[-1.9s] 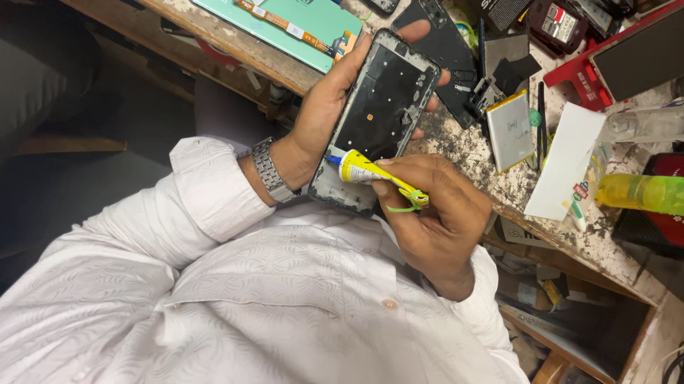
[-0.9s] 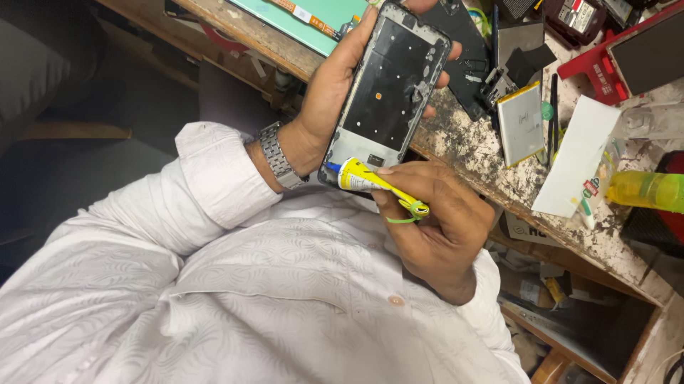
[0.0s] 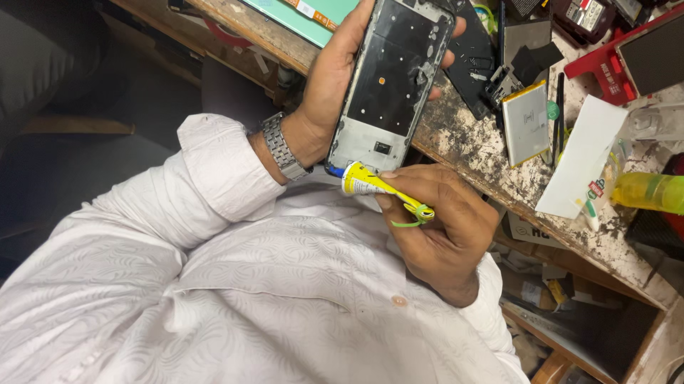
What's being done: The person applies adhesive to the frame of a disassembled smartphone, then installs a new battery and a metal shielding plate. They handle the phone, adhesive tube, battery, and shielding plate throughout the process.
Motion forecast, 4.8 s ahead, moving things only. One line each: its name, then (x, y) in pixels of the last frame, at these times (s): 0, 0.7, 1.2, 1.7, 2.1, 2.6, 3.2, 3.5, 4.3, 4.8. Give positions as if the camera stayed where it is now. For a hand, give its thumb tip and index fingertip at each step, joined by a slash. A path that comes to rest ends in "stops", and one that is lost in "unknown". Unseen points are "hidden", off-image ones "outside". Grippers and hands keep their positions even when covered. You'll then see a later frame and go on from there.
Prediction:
disassembled smartphone frame: (390, 82) (389, 74) (371, 57) (373, 60) (372, 61) (369, 60) (361, 59) (361, 60) (387, 137) (393, 150)
yellow adhesive tube: (378, 185) (384, 186) (420, 176) (415, 181) (422, 178) (432, 173) (448, 166) (453, 162) (518, 125) (490, 126)
left hand: outside/(434, 10) outside/(427, 3) outside/(389, 11) outside/(390, 9) outside/(385, 6) outside/(383, 1) outside/(383, 8) outside/(381, 6) (357, 38)/(435, 28) (370, 50)/(451, 48)
right hand: (379, 191)/(392, 180) (386, 194)/(397, 178) (420, 182)/(430, 171) (415, 187)/(429, 176) (422, 183)/(436, 172) (434, 178)/(447, 167) (448, 173)/(461, 163) (453, 167)/(467, 158) (513, 135)/(541, 127) (488, 137)/(517, 119)

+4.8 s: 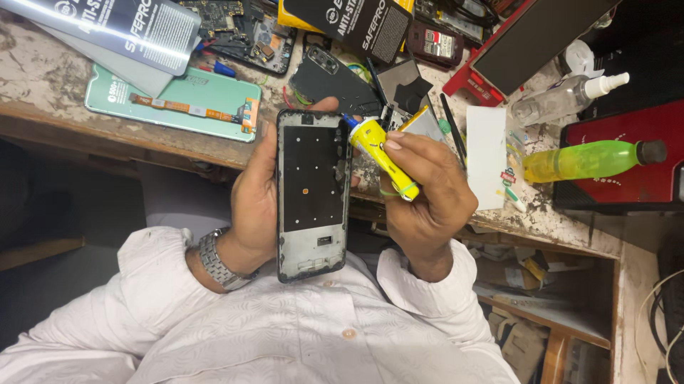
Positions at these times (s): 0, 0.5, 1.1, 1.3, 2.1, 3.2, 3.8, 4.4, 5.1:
disassembled smartphone frame: (312, 195) (314, 194) (320, 196) (326, 197) (334, 194) (337, 189) stops
left hand: (264, 122)/(332, 102) (263, 122)/(332, 102) (271, 127)/(332, 102) (279, 133)/(332, 103) (292, 145)/(329, 105) (299, 149)/(326, 101) (291, 147)/(321, 97) (290, 149)/(318, 97) (290, 152)/(315, 99)

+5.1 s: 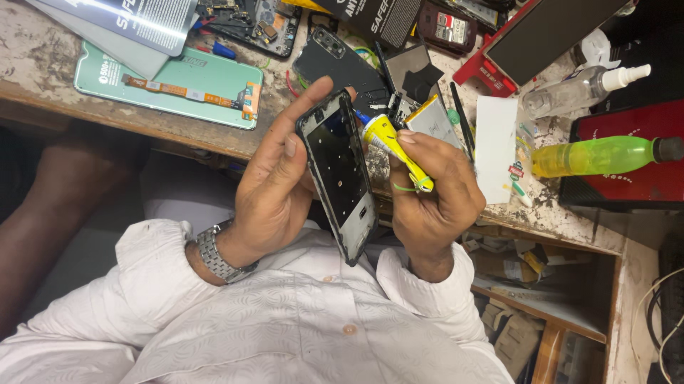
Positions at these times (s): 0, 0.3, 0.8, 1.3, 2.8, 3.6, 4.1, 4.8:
disassembled smartphone frame: (338, 176) (335, 172) (333, 169) (326, 160) (300, 128) (288, 119) (271, 116) (245, 171)
yellow adhesive tube: (394, 148) (393, 150) (393, 156) (392, 162) (391, 184) (393, 197) (397, 206) (308, 140)
left hand: (292, 141)/(319, 85) (290, 136)/(318, 81) (289, 132)/(313, 74) (277, 120)/(303, 71) (235, 83)/(265, 39) (215, 81)/(252, 55) (181, 71)/(235, 47) (173, 90)/(260, 63)
right hand: (395, 154)/(406, 143) (394, 156)/(404, 143) (396, 166)/(405, 149) (394, 169)/(403, 155) (391, 190)/(400, 176) (391, 200)/(401, 190) (395, 207)/(408, 198) (311, 181)/(302, 167)

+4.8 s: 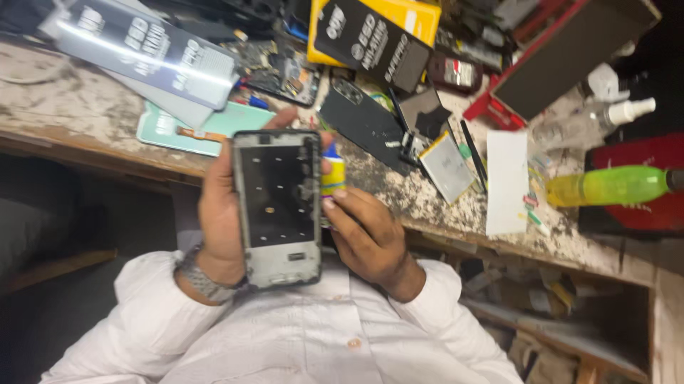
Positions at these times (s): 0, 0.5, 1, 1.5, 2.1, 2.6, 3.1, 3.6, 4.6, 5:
disassembled smartphone frame: (278, 208) (194, 203) (177, 188) (119, 222) (140, 233) (172, 232) stops
yellow adhesive tube: (333, 179) (254, 177) (255, 171) (204, 188) (218, 214) (245, 216) (241, 216) (240, 215) (236, 217) (237, 224)
small blue tube cap: (259, 102) (259, 102) (259, 102) (259, 102) (258, 106) (273, 144) (272, 141) (273, 139) (272, 140) (274, 150)
left hand: (221, 141)/(293, 115) (171, 131)/(244, 118) (99, 130)/(190, 105) outside/(109, 117) (26, 170)/(167, 131) (66, 171)/(200, 133) (59, 173)/(196, 133) (57, 172)/(195, 135) (60, 174)/(195, 138) (70, 178)/(205, 147)
right hand: (336, 215)/(329, 204) (503, 199)/(505, 189) (486, 201)/(518, 177) (287, 119)/(292, 106) (264, 113)/(266, 97) (284, 144)/(271, 131) (283, 143)/(270, 130) (282, 140)/(269, 129) (282, 141)/(269, 130) (282, 149)/(271, 141)

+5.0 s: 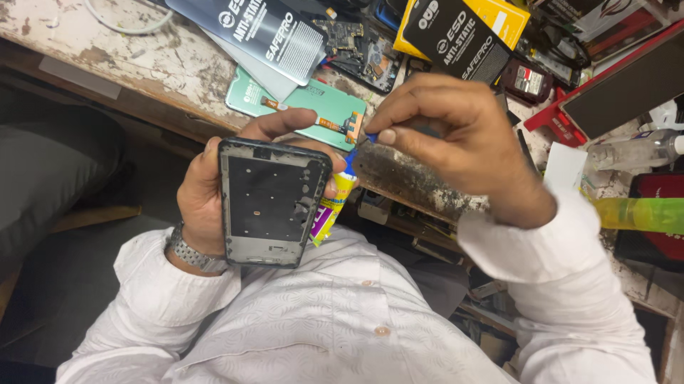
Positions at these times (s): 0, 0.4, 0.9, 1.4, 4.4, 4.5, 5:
disassembled smartphone frame: (273, 203) (275, 204) (266, 192) (271, 183) (291, 154) (289, 155) (294, 156)
yellow adhesive tube: (335, 203) (327, 205) (309, 182) (320, 159) hidden hidden hidden
small blue tube cap: (372, 137) (356, 135) (346, 124) (342, 90) hidden hidden hidden
left hand: (208, 139)/(309, 125) (223, 128)/(317, 118) (201, 123)/(305, 112) (199, 121)/(299, 94) (234, 90)/(307, 64) (230, 91)/(304, 63) (194, 102)/(309, 83)
right hand: (385, 137)/(375, 128) (362, 135)/(359, 142) (346, 117)/(343, 110) (332, 168)/(351, 69) outside outside outside

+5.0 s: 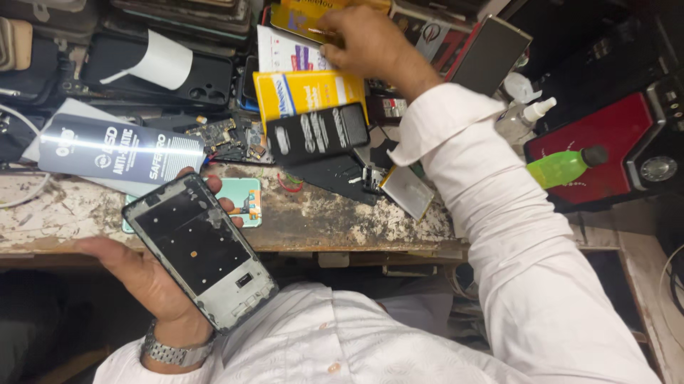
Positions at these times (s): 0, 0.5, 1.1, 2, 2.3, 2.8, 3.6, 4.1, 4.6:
disassembled smartphone frame: (200, 252) (272, 221) (301, 212) (292, 213) (291, 212) (292, 214) (283, 201) stops
yellow-backed phone display panel: (312, 23) (356, 13) (419, 75) (495, 123) (493, 137) (477, 145) (319, 187) (332, 212) (351, 232)
left hand: (75, 247)/(190, 185) (289, 226)/(226, 163) (316, 217)/(261, 159) (301, 224)/(240, 178) (300, 228)/(238, 178) (296, 227)/(239, 180) (384, 225)/(306, 111) (366, 258)/(318, 214) (373, 327)/(317, 252)
right hand: (316, 49)/(313, 24) outside (461, 91)/(453, 86) (506, 129)/(501, 112) (540, 150)/(496, 123) (534, 156)/(490, 124) (432, 177)/(387, 135) (390, 189)/(386, 152) (400, 217)/(404, 179)

